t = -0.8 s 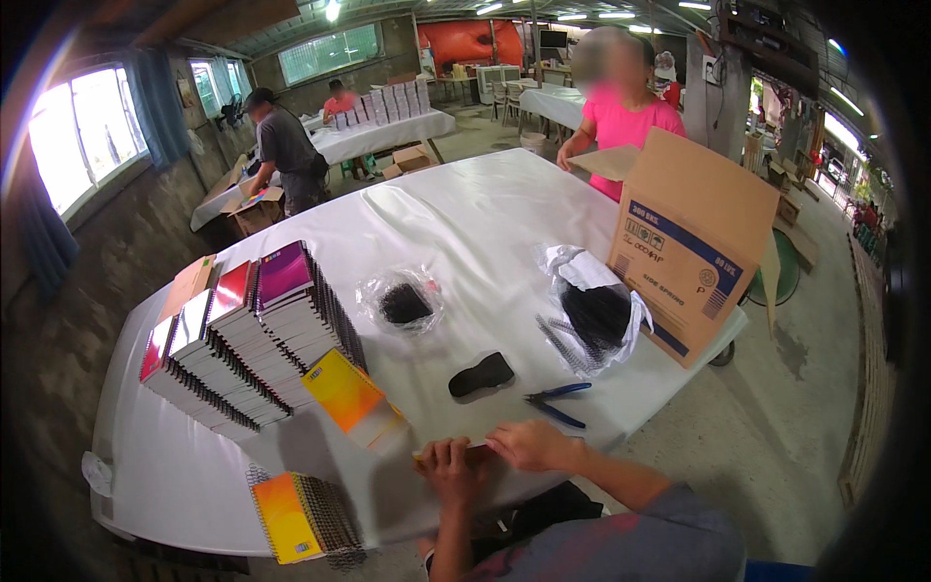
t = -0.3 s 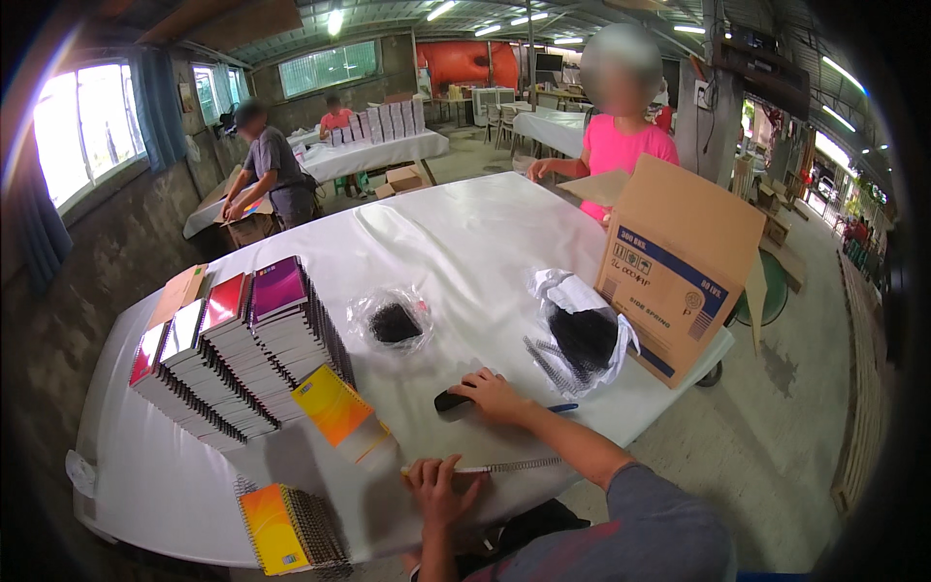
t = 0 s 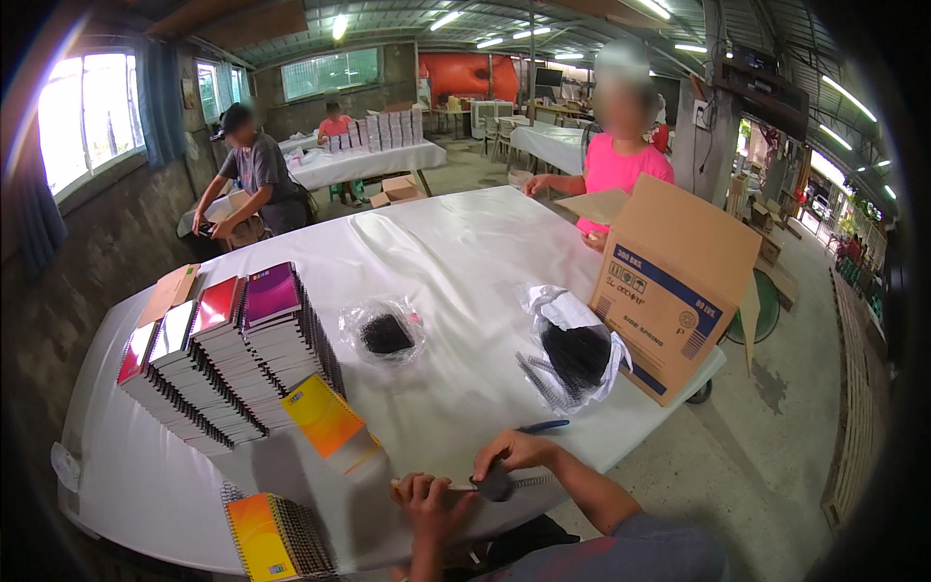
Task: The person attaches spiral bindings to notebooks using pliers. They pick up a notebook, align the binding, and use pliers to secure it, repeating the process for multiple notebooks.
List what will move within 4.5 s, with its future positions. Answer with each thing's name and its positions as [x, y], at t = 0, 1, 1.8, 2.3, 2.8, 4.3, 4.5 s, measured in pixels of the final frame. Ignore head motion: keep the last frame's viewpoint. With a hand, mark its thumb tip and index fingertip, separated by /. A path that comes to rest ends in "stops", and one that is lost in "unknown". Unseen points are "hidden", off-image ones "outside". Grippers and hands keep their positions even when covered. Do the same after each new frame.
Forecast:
yellow-orange spiral notebook: [454, 492] [442, 489] [451, 489] [448, 491] [448, 490] [445, 459] [451, 451]
black rubber pad: [493, 479] [472, 463] [439, 460] [428, 473] [413, 483] [485, 394] [485, 394]
blue-handled pliers: [538, 428] [538, 428] [538, 428] [538, 428] [538, 428] [473, 470] [464, 469]
left hand: [471, 494]/[446, 487] [450, 492]/[427, 481] [453, 486]/[402, 475] [455, 494]/[406, 470] [453, 492]/[421, 473] [427, 468]/[378, 460] [429, 469]/[382, 459]
right hand: [497, 467]/[485, 468] [474, 466]/[456, 460] [454, 461]/[436, 455] [443, 471]/[423, 469] [427, 475]/[411, 469] [489, 491]/[478, 462] [478, 494]/[464, 465]

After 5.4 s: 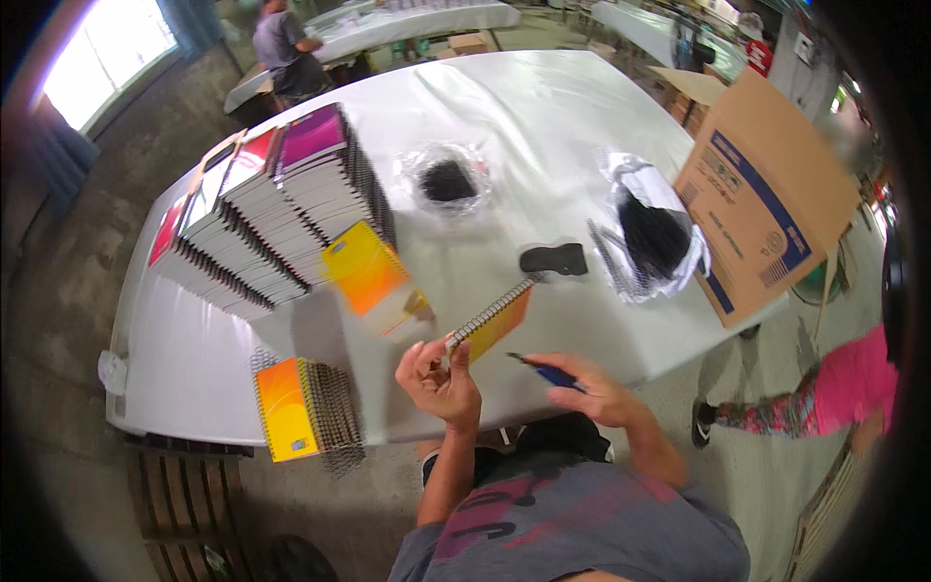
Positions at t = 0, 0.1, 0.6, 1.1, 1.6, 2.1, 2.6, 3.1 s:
yellow-orange spiral notebook: [492, 324] [477, 330] [413, 402] [280, 431] [294, 412] stops
blue-handled pliers: [548, 372] [573, 357] [559, 375] stops
left hand: [463, 347]/[417, 344] [435, 350]/[392, 342] [349, 450]/[312, 449] [272, 481]/[255, 459] [285, 455]/[274, 430] [269, 451]/[277, 422] [275, 446]/[284, 424] [265, 461]/[270, 437]
right hand: [553, 389]/[536, 360] [577, 374]/[568, 343] [471, 378]/[453, 344] [259, 427]/[244, 433] [274, 373]/[262, 355] [299, 349]/[292, 346] [304, 348]/[300, 352] [303, 346]/[297, 319]

